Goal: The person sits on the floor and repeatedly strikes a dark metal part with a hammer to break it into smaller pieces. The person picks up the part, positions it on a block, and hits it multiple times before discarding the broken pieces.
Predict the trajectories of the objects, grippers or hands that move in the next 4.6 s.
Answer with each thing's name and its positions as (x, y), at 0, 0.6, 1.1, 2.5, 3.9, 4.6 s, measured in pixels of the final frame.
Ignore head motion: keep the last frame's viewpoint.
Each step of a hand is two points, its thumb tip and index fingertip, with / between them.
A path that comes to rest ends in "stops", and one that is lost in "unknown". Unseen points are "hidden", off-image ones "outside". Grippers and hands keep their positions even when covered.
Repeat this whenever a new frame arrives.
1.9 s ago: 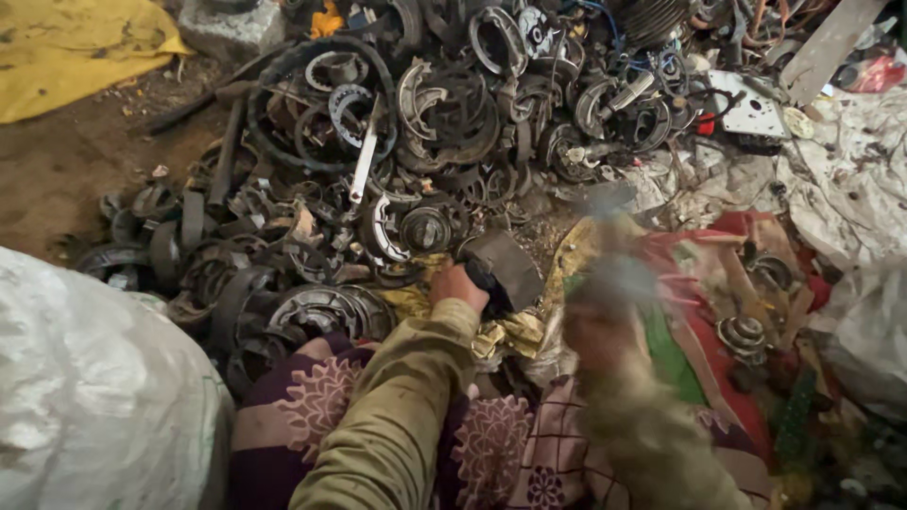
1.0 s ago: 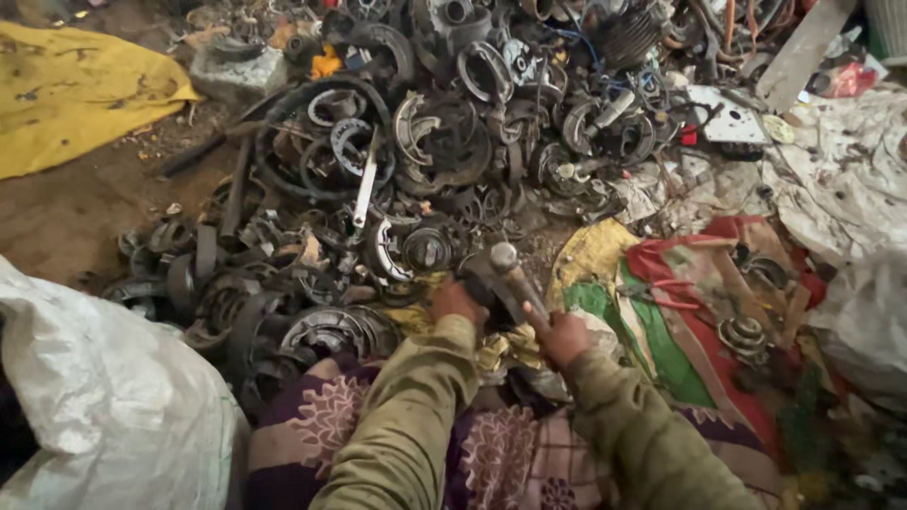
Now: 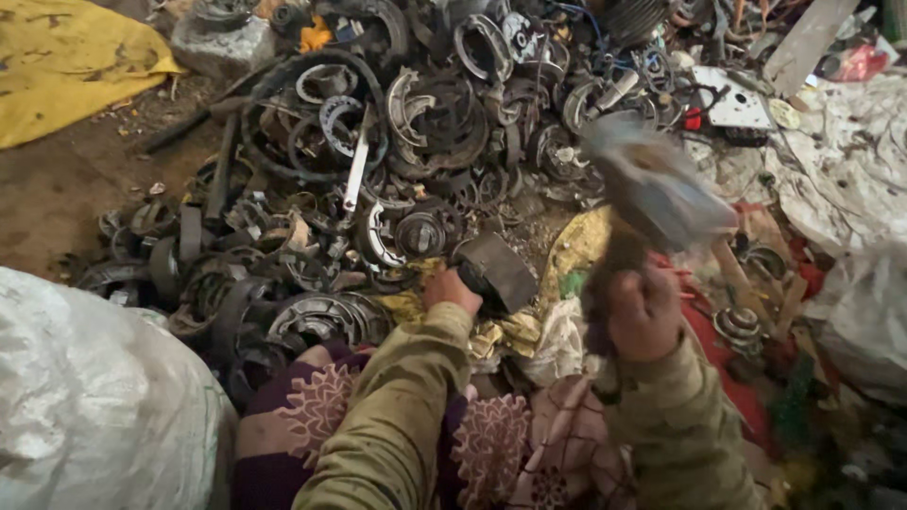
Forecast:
hammer: (655, 184) (543, 230) (489, 263) (516, 261) (596, 292) (610, 303)
dark rag: (475, 280) (473, 284) (475, 284) (473, 286) (461, 296) (542, 346)
left hand: (472, 296)/(461, 283) (472, 295)/(462, 283) (475, 295)/(463, 279) (476, 298)/(463, 279) (475, 301)/(452, 277) (526, 374)/(527, 319)
right hand: (618, 279)/(606, 298) (560, 299)/(550, 311) (513, 314)/(531, 327) (531, 307)/(542, 325) (580, 339)/(585, 346) (586, 351)/(591, 330)

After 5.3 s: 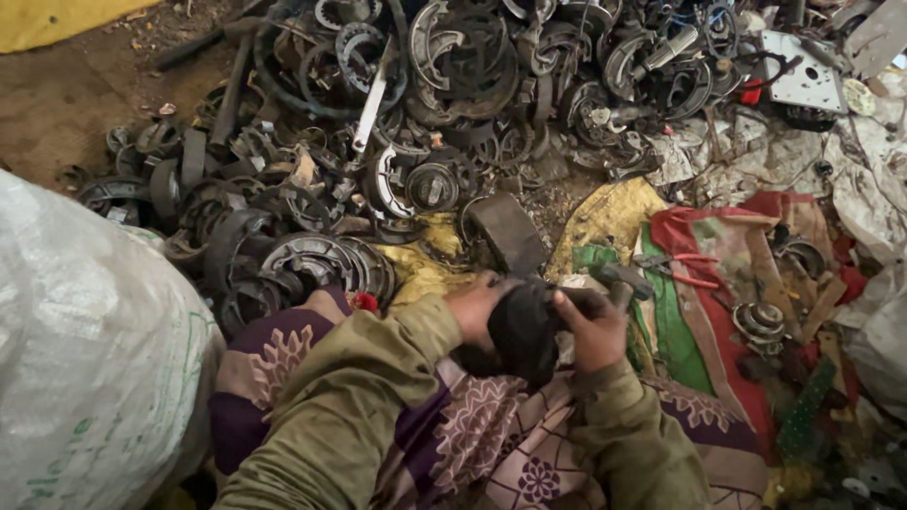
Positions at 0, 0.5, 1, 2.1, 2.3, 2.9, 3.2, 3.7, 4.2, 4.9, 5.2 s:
dark rag: (522, 329) (515, 319) (530, 288) (508, 322) (504, 347) (516, 346) (524, 330) (527, 343) (523, 350) stops
small dark metal part: (581, 300) (632, 273) hidden hidden hidden hidden (407, 120) hidden hidden hidden hidden
left hand: (494, 355)/(520, 280) (490, 330)/(503, 299) (489, 302)/(512, 243) (498, 320)/(498, 303) (498, 325)/(498, 309) (502, 324)/(503, 307) (504, 327)/(505, 309) stops
right hand: (559, 298)/(558, 291) (599, 263)/(614, 245) (628, 264)/(621, 239) (508, 255)/(523, 256) (450, 237)/(453, 217) (419, 219)/(429, 203) (393, 142)/(398, 124) (477, 179)/(494, 127) (467, 184)/(479, 131) (433, 207)/(458, 142) (426, 201)/(453, 136)

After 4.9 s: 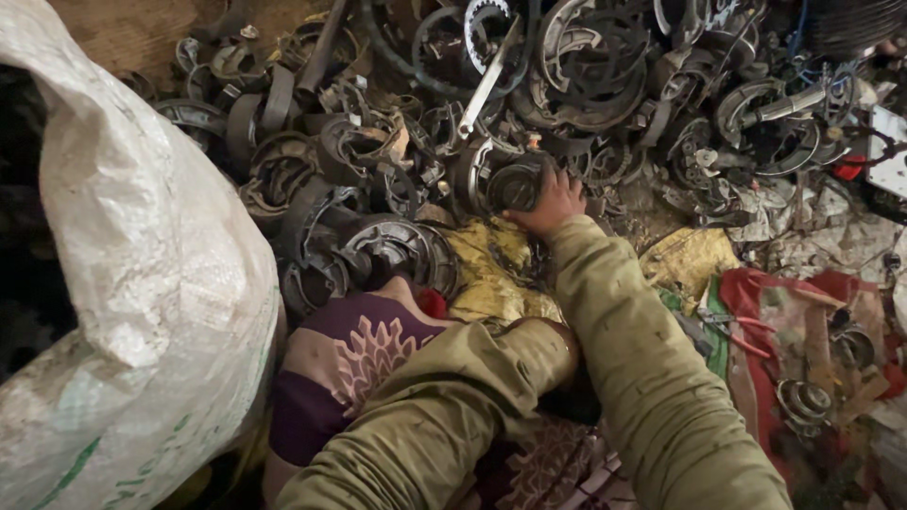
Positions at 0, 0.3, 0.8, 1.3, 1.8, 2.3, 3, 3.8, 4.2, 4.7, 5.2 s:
dark rag: (577, 399) (576, 397) (581, 396) (583, 399) (586, 385) (586, 385) (582, 380) (602, 359) (618, 290) (586, 239) (609, 313)
round ringed metal part: (516, 187) (518, 185) (519, 184) (543, 179) hidden hidden (733, 51) stops
left hand: (571, 374)/(570, 351) (571, 375)/(571, 352) (569, 373)/(568, 350) (565, 375)/(564, 351) (554, 387)/(553, 363) (553, 386)/(550, 362) (554, 387)/(554, 363) (559, 375)/(585, 347) (585, 311)/(612, 262) (562, 277)/(576, 254) (588, 336)/(600, 291)
right hand: (508, 219)/(551, 158) (506, 213)/(549, 150) (509, 213)/(553, 149) (523, 233)/(535, 195) (761, 127)/(859, 103) (673, 244)/(696, 223) (655, 310)/(672, 298) (614, 316)/(621, 298) (652, 321)/(660, 300) (600, 321)/(608, 292) (624, 319)/(645, 293)

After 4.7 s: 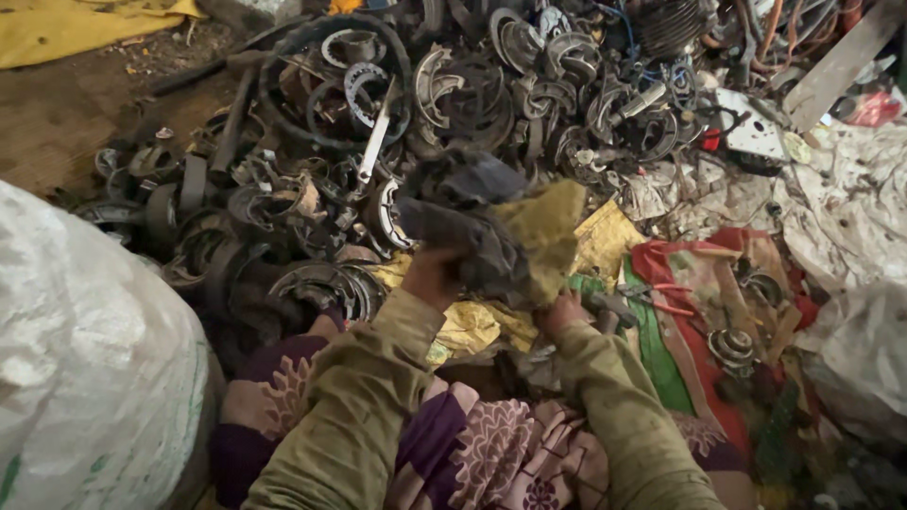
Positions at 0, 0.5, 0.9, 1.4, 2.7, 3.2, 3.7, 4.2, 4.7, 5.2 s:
dark rag: (475, 234) (511, 292) (510, 358) (512, 364) (519, 314) (501, 332) (507, 307) (512, 351) (515, 343) (506, 345)
small dark metal part: hidden hidden (548, 276) (611, 316) (545, 337) (535, 346) (530, 336) (523, 323) (522, 315) (508, 307)
left hand: (465, 273)/(470, 249) (495, 317)/(501, 276) (494, 358)/(501, 329) (489, 371)/(515, 328) (520, 320)/(487, 259) (524, 334)/(505, 289) (511, 327)/(496, 285) (516, 356)/(519, 312) (515, 342)/(512, 295) (508, 341)/(501, 297)
right hand: (533, 309)/(533, 282) (553, 301)/(563, 274) (546, 288)/(563, 271) (613, 312)/(609, 301) (537, 339)/(527, 319) (522, 352)/(514, 327) (551, 339)/(566, 316) (532, 348)/(540, 308) (548, 347)/(573, 322) (546, 362)/(530, 324)

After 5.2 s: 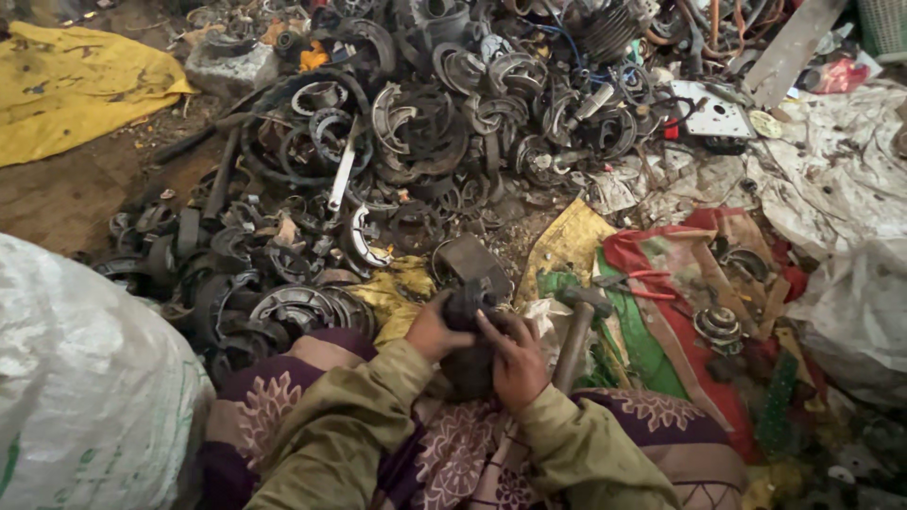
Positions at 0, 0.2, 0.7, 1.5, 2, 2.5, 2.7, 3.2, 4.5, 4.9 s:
hammer: (585, 300) (585, 300) (585, 300) (585, 301) (584, 300) (639, 228) (574, 230) (479, 268) (463, 262) (540, 204)
dark rag: (469, 340) (461, 333) (435, 316) (452, 290) (453, 286) stops
small dark metal part: (468, 305) (458, 294) (445, 296) hidden hidden hidden hidden hidden hidden hidden
left hand: (476, 338)/(469, 299) (476, 325)/(464, 291) (448, 315)/(430, 286) (447, 290)/(438, 269) (464, 297)/(444, 274) (457, 288)/(446, 279) (457, 282)/(447, 281) (458, 291)/(450, 281) stops
right hand: (503, 350)/(479, 314) (502, 357)/(472, 333) (584, 315)/(575, 300) (565, 323)/(581, 322) (570, 321)/(564, 330) (580, 294)/(621, 272) (540, 298)/(571, 276) (487, 320)/(508, 311) (479, 313)/(505, 302) (505, 284)/(522, 274)

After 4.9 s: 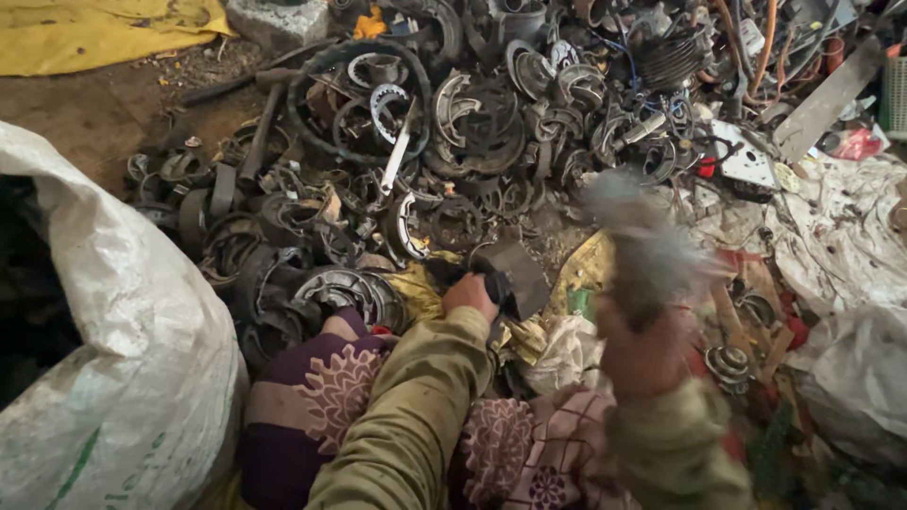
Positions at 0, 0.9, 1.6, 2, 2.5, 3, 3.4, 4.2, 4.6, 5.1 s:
hammer: (645, 234) (591, 273) (537, 273) (638, 233) (563, 238) (526, 277) (703, 281) (839, 265) (571, 230) (536, 266)
right hand: (595, 308)/(608, 299) (562, 310)/(579, 311) (549, 310)/(570, 301) (597, 304)/(605, 297) (555, 294)/(568, 308) (528, 321)/(549, 323) (604, 321)/(614, 308) (663, 295)/(663, 286) (571, 297)/(585, 302) (538, 310)/(560, 321)

